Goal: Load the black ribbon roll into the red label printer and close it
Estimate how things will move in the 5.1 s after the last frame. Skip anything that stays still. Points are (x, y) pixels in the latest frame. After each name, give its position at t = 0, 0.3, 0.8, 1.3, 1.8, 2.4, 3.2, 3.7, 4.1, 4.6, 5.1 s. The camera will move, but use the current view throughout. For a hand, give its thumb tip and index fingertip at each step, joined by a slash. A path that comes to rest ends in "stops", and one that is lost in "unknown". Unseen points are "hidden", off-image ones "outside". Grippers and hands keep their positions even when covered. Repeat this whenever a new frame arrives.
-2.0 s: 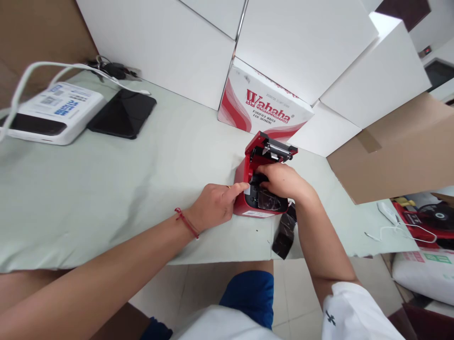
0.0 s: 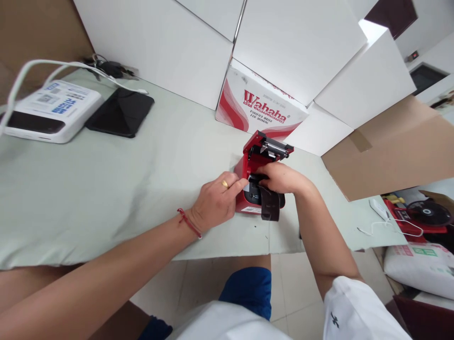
black ribbon roll with long crinkled tail: (299, 230) (299, 230) (299, 230) (299, 230) (299, 230) (299, 230) (299, 230) (299, 230) (299, 230) (306, 205) (314, 204)
black ribbon roll with curved tail: (260, 178) (259, 179) (257, 181) (268, 200) (268, 200) (268, 200) (268, 200) (259, 174) (307, 192) (281, 220) (281, 220)
left hand: (231, 192)/(250, 182) (245, 208)/(266, 199) (243, 205)/(264, 205) (237, 194)/(261, 184) (232, 187)/(257, 169) (232, 191)/(251, 187) (229, 194)/(247, 189) (230, 196)/(250, 185) stops
right hand: (265, 182)/(257, 182) (263, 182)/(255, 182) (284, 152)/(279, 143) (277, 189)/(266, 183) (277, 189)/(266, 185) (282, 206)/(274, 197) (278, 181)/(273, 186) (265, 180)/(257, 174) (308, 199)/(303, 188) (306, 206)/(305, 199) (315, 207)/(311, 199)

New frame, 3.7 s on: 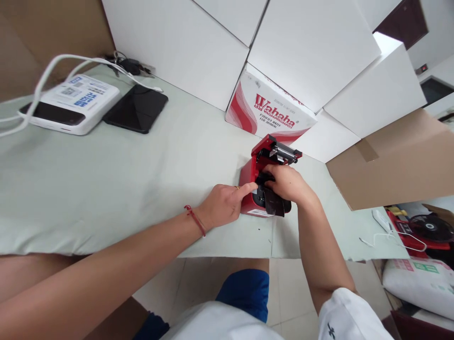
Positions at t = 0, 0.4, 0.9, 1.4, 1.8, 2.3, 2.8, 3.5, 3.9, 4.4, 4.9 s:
black ribbon roll with long crinkled tail: (316, 212) (316, 212) (310, 211) (319, 211) (288, 185) (266, 179) (266, 183) (270, 200) stops
black ribbon roll with curved tail: (267, 177) (317, 198) (291, 225) stops
left hand: (237, 196)/(257, 188) (237, 197)/(256, 188) (236, 196)/(256, 186) (236, 196)/(256, 187) (236, 196)/(255, 187) (247, 205)/(268, 191) (254, 209)/(269, 206) (257, 210)/(268, 211) (241, 197)/(266, 177) (242, 193)/(263, 191) (239, 192)/(258, 191)
right hand: (270, 183)/(263, 177) (314, 205)/(309, 194) (310, 212)/(308, 205) (319, 214)/(316, 206) (293, 189)/(285, 181) (270, 179)/(262, 173) (267, 177)/(260, 175) (280, 189)/(271, 180) (281, 192)/(271, 184) (281, 201)/(271, 190) (284, 224)/(277, 214)

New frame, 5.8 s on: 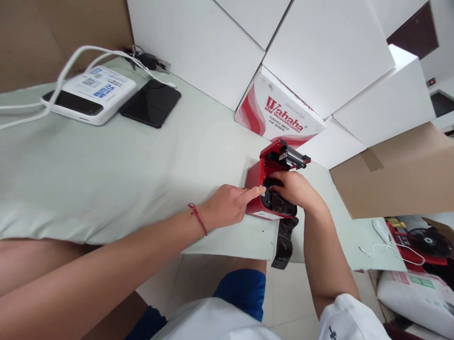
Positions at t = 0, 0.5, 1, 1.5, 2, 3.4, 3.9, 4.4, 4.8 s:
black ribbon roll with long crinkled tail: (273, 183) (314, 189) (305, 222) (301, 251) stops
black ribbon roll with curved tail: (288, 225) (288, 225) (288, 225) (317, 210) (275, 178) (278, 204) (279, 205) (279, 205) (283, 203)
left hand: (242, 199)/(263, 190) (238, 201)/(262, 189) (239, 200)/(262, 189) (238, 201)/(262, 188) (244, 200)/(266, 187) (254, 208)/(275, 207) (246, 195)/(276, 173) (248, 196)/(272, 190) (250, 195)/(270, 193)
right hand: (274, 185)/(266, 178) (311, 196)/(310, 187) (303, 217)/(300, 210) (315, 218)/(309, 206) (278, 182)/(271, 178) (291, 191)/(283, 180) (289, 196)/(280, 189) (288, 200)/(281, 192) (292, 224)/(286, 214)

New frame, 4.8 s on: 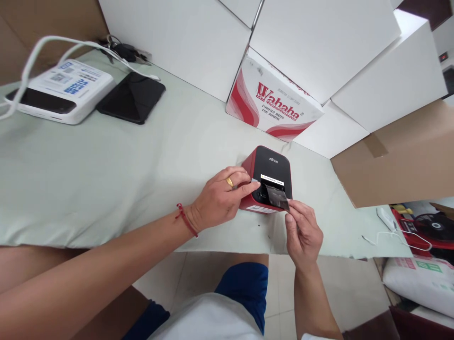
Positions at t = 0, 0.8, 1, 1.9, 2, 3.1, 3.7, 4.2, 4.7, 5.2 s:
black ribbon roll with long crinkled tail: (296, 246) (296, 246) (296, 246) (296, 246) (296, 246) (305, 211) (293, 182) (268, 171) (266, 189) (267, 191)
black ribbon roll with curved tail: (277, 196) (279, 198) (267, 179) (269, 168) (276, 171) (272, 233) stops
left hand: (242, 189)/(262, 186) (239, 182)/(255, 188) (238, 183)/(254, 188) (239, 182)/(234, 189) (234, 186)/(228, 195) (239, 191)/(227, 204) (248, 189)/(239, 197) (251, 219)/(274, 217) (254, 221)/(271, 220) (255, 223)/(271, 223)
right hand: (288, 218)/(281, 208) (287, 215)/(280, 208) (294, 209)/(286, 201) (272, 176)/(268, 166) (282, 178)/(279, 167) (303, 214)/(301, 207) (292, 188)/(287, 177) (269, 175)/(259, 168) (284, 146)/(277, 146) (285, 155)/(282, 145)

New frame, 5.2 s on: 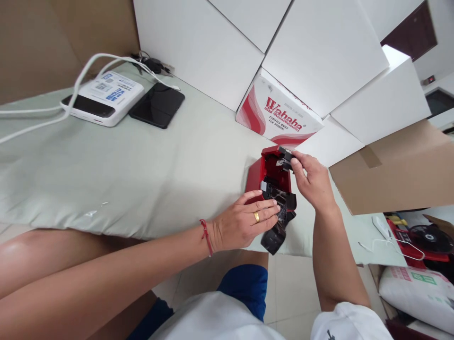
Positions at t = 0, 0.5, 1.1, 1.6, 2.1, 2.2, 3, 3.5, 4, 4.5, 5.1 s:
black ribbon roll with long crinkled tail: (276, 192) (282, 205) (281, 199) (281, 199) (281, 199) (281, 199) (281, 199) (281, 199) (281, 199) (281, 199) (274, 177)
left hand: (263, 221)/(277, 222) (262, 216)/(281, 214) (249, 189)/(274, 172) (248, 187)/(271, 169) (243, 182)/(269, 168) (244, 183)/(270, 166) (248, 188)/(266, 186) (248, 188)/(266, 187) (244, 188)/(262, 188) (243, 190)/(262, 187) (241, 200)/(263, 190)
right hand: (291, 161)/(287, 153) (285, 188)/(277, 182) (288, 187)/(275, 185) (285, 189)/(275, 183) (285, 188)/(276, 183) (286, 188)/(277, 183) (287, 215)/(284, 198) (285, 214)/(283, 199) (290, 203)/(282, 195) (288, 181)/(281, 185) (277, 183)/(270, 177)

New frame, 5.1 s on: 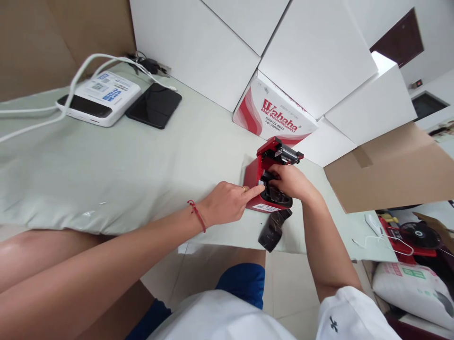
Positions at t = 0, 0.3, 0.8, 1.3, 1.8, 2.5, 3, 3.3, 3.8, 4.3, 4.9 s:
black ribbon roll with long crinkled tail: (271, 177) (310, 186) (294, 212) stops
black ribbon roll with curved tail: (279, 218) (279, 218) (279, 218) (305, 221) (273, 173) (269, 185) (278, 200) stops
left hand: (239, 199)/(261, 189) (239, 198)/(261, 187) (239, 198)/(261, 187) (240, 199)/(261, 187) (243, 198)/(262, 191) (252, 204)/(272, 202) (254, 202)/(273, 196) (241, 185)/(270, 166) (245, 187)/(265, 184) (243, 186)/(259, 187) (242, 189)/(260, 187)
right hand: (274, 182)/(267, 176) (311, 194)/(306, 185) (293, 207)/(288, 202) (305, 224)/(293, 218) (275, 176)/(266, 172) (289, 150)/(282, 148) (288, 173)/(278, 176) (285, 183)/(275, 184) (285, 188)/(275, 183) (284, 214)/(277, 204) (288, 182)/(282, 183)

